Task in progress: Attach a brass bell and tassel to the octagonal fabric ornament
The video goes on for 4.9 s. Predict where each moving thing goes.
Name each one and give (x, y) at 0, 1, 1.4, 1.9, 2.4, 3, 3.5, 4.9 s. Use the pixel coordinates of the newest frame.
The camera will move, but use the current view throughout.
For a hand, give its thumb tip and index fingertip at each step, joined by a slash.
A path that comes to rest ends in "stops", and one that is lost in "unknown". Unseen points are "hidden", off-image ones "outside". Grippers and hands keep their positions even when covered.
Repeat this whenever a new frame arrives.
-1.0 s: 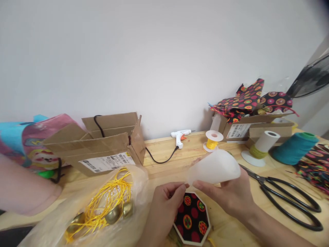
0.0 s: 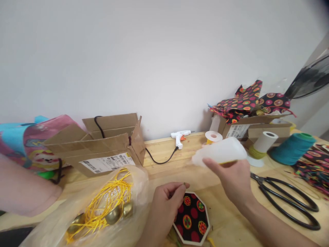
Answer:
white glue bottle with yellow label: (221, 152) (209, 150) stops
octagonal fabric ornament with green cord: (192, 219) (191, 206) (191, 204) (196, 203) (200, 207) (195, 208) (196, 207) (195, 211)
left hand: (186, 184)/(189, 186) (182, 179)/(180, 181) (186, 180)/(186, 181) (182, 178)/(181, 186) (173, 174)/(176, 176) (181, 177)/(183, 186) (168, 172)/(176, 176) (160, 167)/(180, 163)
right hand: (204, 156)/(209, 150) (211, 149)/(204, 155) (186, 179)/(180, 172) (181, 183)/(180, 196) (182, 183)/(184, 196) (180, 188)/(179, 196) (180, 186)/(180, 193) (182, 192)/(178, 194)

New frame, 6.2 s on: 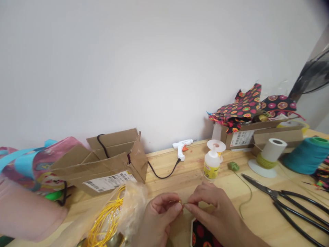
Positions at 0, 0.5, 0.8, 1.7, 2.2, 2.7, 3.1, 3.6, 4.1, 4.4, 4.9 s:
octagonal fabric ornament with green cord: (205, 235) (206, 235) (209, 236) (207, 238) (207, 240) (207, 240) (206, 240) (206, 239) (208, 243) (206, 242) (211, 241)
right hand: (187, 203)/(188, 209) (186, 204)/(184, 206) (191, 198)/(189, 204) (194, 202)/(193, 208) (193, 202)/(193, 208) (193, 202)/(192, 209) (192, 202)/(190, 208) (188, 201)/(187, 206) (187, 200)/(183, 204) (184, 205)/(182, 201) (182, 203)/(183, 203)

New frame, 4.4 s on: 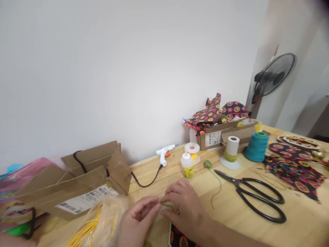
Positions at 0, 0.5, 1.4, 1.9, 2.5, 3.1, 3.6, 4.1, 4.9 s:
octagonal fabric ornament with green cord: (180, 237) (185, 236) (184, 242) (186, 242) outside outside outside outside outside
small gold bead: hidden hidden hidden hidden hidden hidden (168, 225) outside outside
left hand: (160, 206)/(159, 200) (161, 205)/(159, 199) (154, 199)/(147, 190) (154, 199)/(148, 191) (149, 205)/(162, 205) (173, 223)/(187, 220) (156, 207)/(167, 201) (157, 214)/(169, 214) (162, 212)/(167, 211)
right hand: (162, 209)/(160, 205) (159, 207)/(161, 206) (163, 214)/(159, 204) (162, 213)/(156, 209) (163, 216)/(160, 223) (178, 195)/(175, 195) (168, 207)/(171, 214) (165, 223)/(168, 232) (166, 215)/(169, 224)

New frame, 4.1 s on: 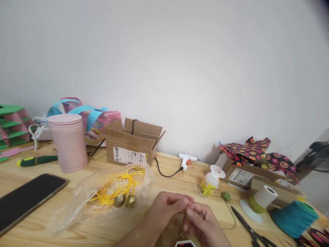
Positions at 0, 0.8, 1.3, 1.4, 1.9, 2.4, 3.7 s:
octagonal fabric ornament with green cord: (185, 244) (189, 241) (191, 241) (191, 240) (192, 241) (191, 244) outside
small gold bead: (184, 237) (189, 234) (191, 232) (191, 231) (191, 231) (191, 233) (191, 235)
left hand: (188, 198)/(193, 207) (187, 200)/(191, 203) (187, 198)/(188, 202) (185, 194)/(187, 198) (188, 199)/(188, 203) (182, 190)/(180, 193) (186, 197)/(184, 203)
right hand: (186, 211)/(183, 220) (188, 205)/(184, 215) (188, 206)/(184, 214) (189, 204)/(185, 212) (188, 205)/(184, 214) stops

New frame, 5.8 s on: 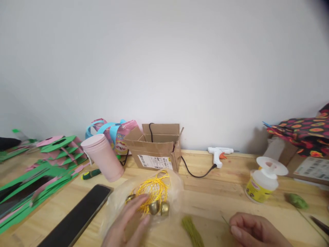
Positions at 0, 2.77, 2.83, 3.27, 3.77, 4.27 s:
small gold bead: hidden outside outside outside outside (257, 246)

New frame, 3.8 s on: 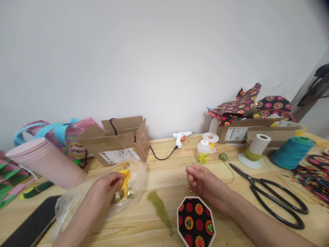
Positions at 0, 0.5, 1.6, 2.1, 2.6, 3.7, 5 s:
octagonal fabric ornament with green cord: (196, 222) (195, 220) (195, 219) (196, 220) (194, 216) (189, 210) (194, 211)
clear plastic bag of yellow cords: (112, 189) (112, 188) (112, 189) (112, 188) (105, 196) (107, 192) (110, 194)
brass bell: (130, 194) (130, 194) (130, 194) (130, 194) hidden (130, 195) (109, 188)
left hand: (123, 180)/(125, 180) (122, 179)/(123, 181) (120, 181)/(121, 179) (117, 183)/(120, 179) (138, 205)/(153, 192) (130, 200)/(138, 193) (107, 188)/(114, 187)

